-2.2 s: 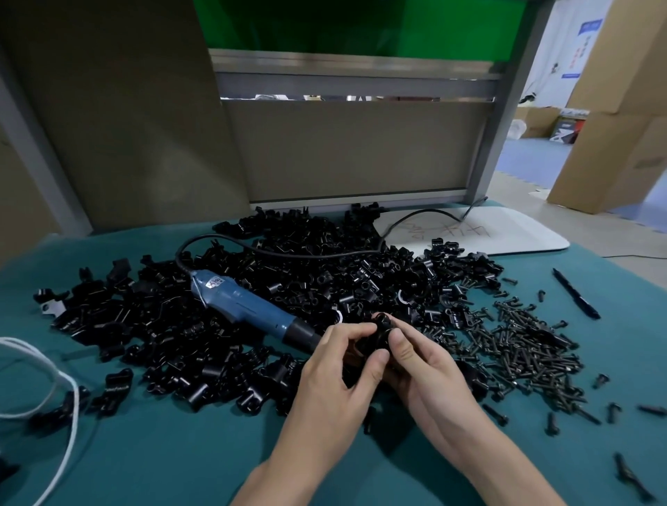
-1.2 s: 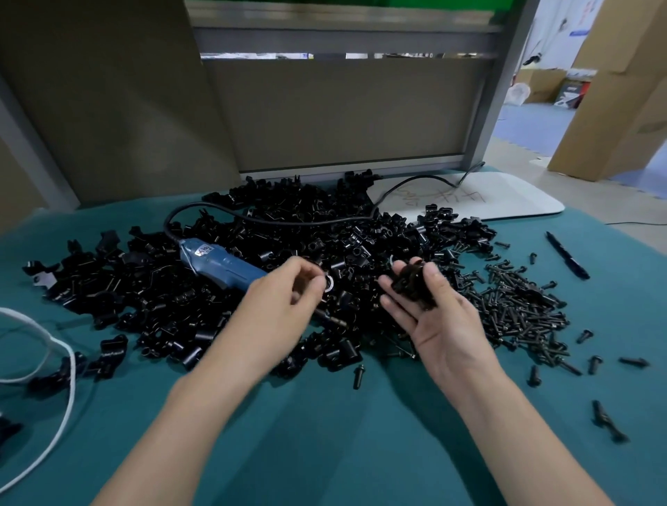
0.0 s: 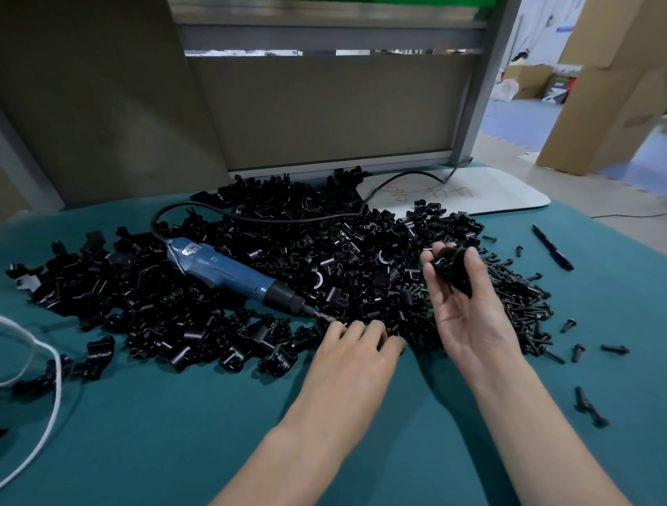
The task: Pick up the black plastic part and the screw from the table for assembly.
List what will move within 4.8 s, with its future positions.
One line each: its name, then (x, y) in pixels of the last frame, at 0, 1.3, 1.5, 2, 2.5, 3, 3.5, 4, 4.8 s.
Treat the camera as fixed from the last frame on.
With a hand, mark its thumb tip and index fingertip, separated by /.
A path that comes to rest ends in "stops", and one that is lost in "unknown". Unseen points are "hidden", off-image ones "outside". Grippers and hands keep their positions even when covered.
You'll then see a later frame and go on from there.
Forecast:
black plastic clamp assembly: (452, 267) (364, 302) (364, 305) (365, 307) (365, 306) (365, 308) (363, 309) (391, 283) (380, 294)
left hand: (380, 390)/(399, 352) (346, 275)/(351, 281) (347, 273)/(345, 301) (344, 281)/(346, 295) (342, 276)/(344, 288) (346, 290)/(350, 292) (348, 292)/(348, 292) (362, 343)/(353, 329) (366, 296)/(368, 296)
right hand: (468, 248)/(441, 247) (358, 294)/(347, 277) (357, 299)/(345, 278) (349, 303)/(341, 283) (353, 301)/(344, 282) (353, 302)/(344, 287) (354, 301)/(344, 284) (404, 270)/(383, 258) (387, 278)/(365, 272)

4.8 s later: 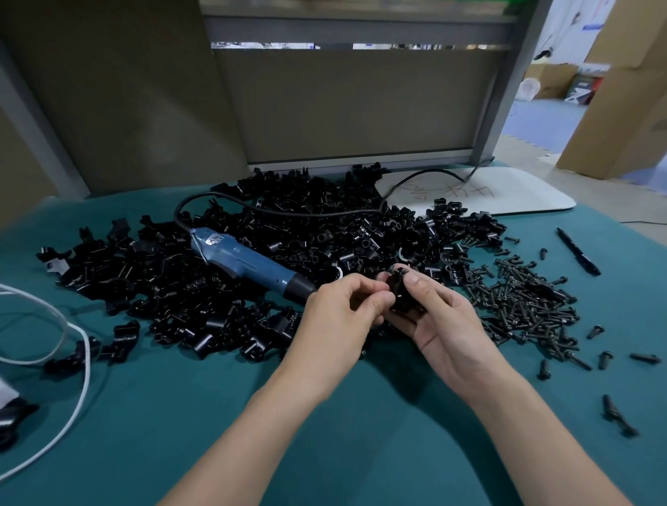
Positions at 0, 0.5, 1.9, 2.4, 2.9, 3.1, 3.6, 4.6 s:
black plastic clamp assembly: (403, 291) (402, 291) (396, 299) (397, 297) (395, 302) (398, 301) (395, 299) (401, 292)
left hand: (389, 293)/(392, 292) (388, 288)/(380, 294) (382, 311)/(382, 306) (385, 305)/(378, 318) (379, 310)/(378, 321) (386, 312)/(382, 310) (381, 306)/(376, 327) (261, 250)/(231, 261)
right hand: (411, 275)/(388, 268) (411, 277)/(392, 265) (400, 283)/(382, 271) (401, 282)/(381, 270) (396, 284)/(378, 272) (399, 284)/(381, 274) (397, 284)/(378, 271) (406, 279)/(391, 268)

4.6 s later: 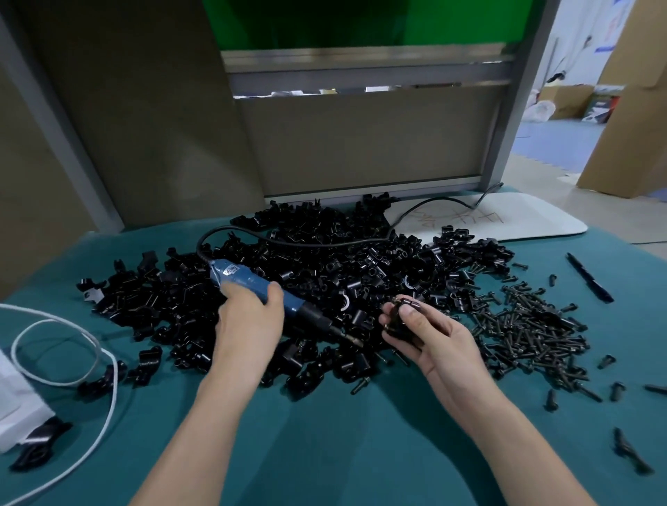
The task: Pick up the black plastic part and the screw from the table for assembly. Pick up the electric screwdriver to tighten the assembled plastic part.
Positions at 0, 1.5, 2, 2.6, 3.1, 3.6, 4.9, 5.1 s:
blue electric screwdriver: (271, 294) (267, 265) (271, 274) (264, 275) (264, 280) (263, 296) (260, 289) (261, 290)
left hand: (272, 281)/(245, 290) (279, 235)/(275, 244) (283, 245)/(279, 255) (286, 247)/(279, 256) (283, 252)/(278, 260) (277, 266)/(271, 277) stops
right hand: (405, 308)/(392, 297) (396, 311)/(387, 296) (394, 312)/(386, 296) (400, 315)/(391, 297) (396, 318)/(386, 301) (381, 333)/(379, 303) (402, 316)/(395, 299) (403, 314)/(396, 299)

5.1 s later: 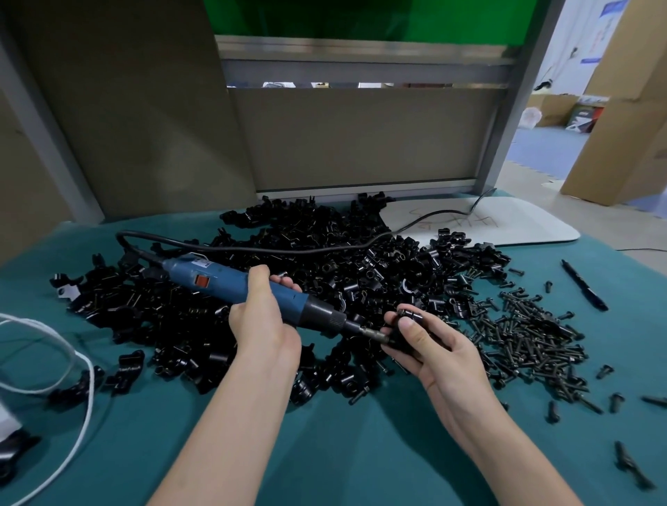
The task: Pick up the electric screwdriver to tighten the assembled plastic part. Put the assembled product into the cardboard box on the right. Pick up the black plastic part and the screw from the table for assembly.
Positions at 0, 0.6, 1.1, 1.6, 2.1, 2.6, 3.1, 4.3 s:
black plastic clamp assembly: (406, 331) (407, 331) (405, 332) (405, 332) (419, 327) (409, 342) (508, 455) hidden
blue electric screwdriver: (255, 292) (260, 289) (261, 286) (262, 284) (259, 297) (273, 304) stops
left hand: (275, 266)/(271, 277) (280, 266)/(275, 277) (282, 265)/(279, 274) (287, 266)/(281, 274) (258, 266)/(261, 277) (332, 254)/(347, 248) (504, 442)/(543, 440) (334, 397)/(301, 340)
right hand: (406, 322)/(397, 304) (408, 321)/(395, 307) (408, 323)/(396, 308) (406, 316)/(397, 305) (421, 311)/(412, 299) (438, 305)/(398, 315) (521, 430)/(482, 404) (412, 381)/(471, 332)

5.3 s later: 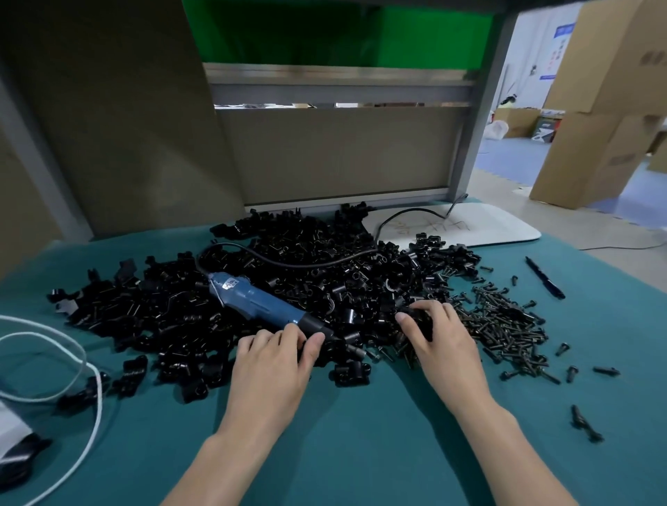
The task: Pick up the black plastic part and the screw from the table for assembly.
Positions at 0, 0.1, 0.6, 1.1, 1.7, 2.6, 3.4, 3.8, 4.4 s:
heap of black plastic parts: (300, 273) (300, 273) (300, 273) (300, 273) (281, 273) (280, 266) (271, 269) (291, 279) (278, 271)
left hand: (318, 336)/(303, 353) (309, 331)/(294, 354) (293, 324)/(283, 355) (287, 319)/(285, 350) (284, 317)/(285, 351) unknown
right hand: (402, 313)/(411, 309) (409, 309)/(415, 310) (384, 291)/(381, 281) (346, 285)/(352, 277) (406, 248)/(392, 264) (239, 196)/(252, 194) (202, 234)/(211, 241) (261, 222)/(272, 225) (226, 228)/(236, 240)

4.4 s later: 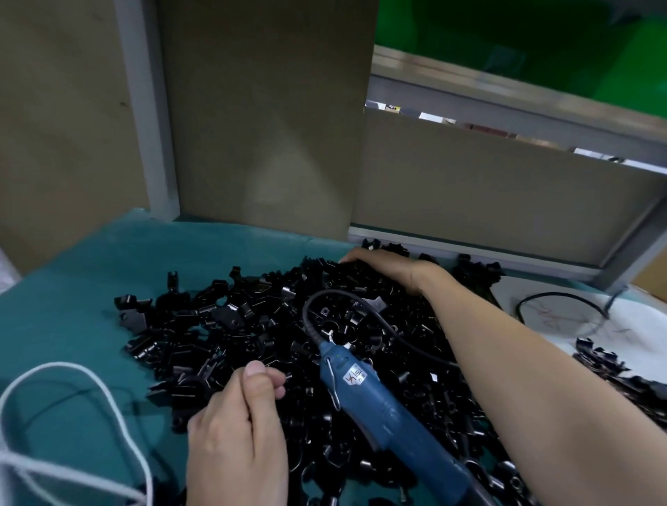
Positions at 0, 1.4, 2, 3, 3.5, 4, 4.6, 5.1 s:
heap of black plastic parts: (386, 334) (404, 347) stops
left hand: (253, 374)/(293, 385) (264, 379)/(293, 385) outside outside outside outside outside outside
right hand: (339, 261)/(345, 278) (646, 418)/(639, 372) outside outside outside outside outside outside

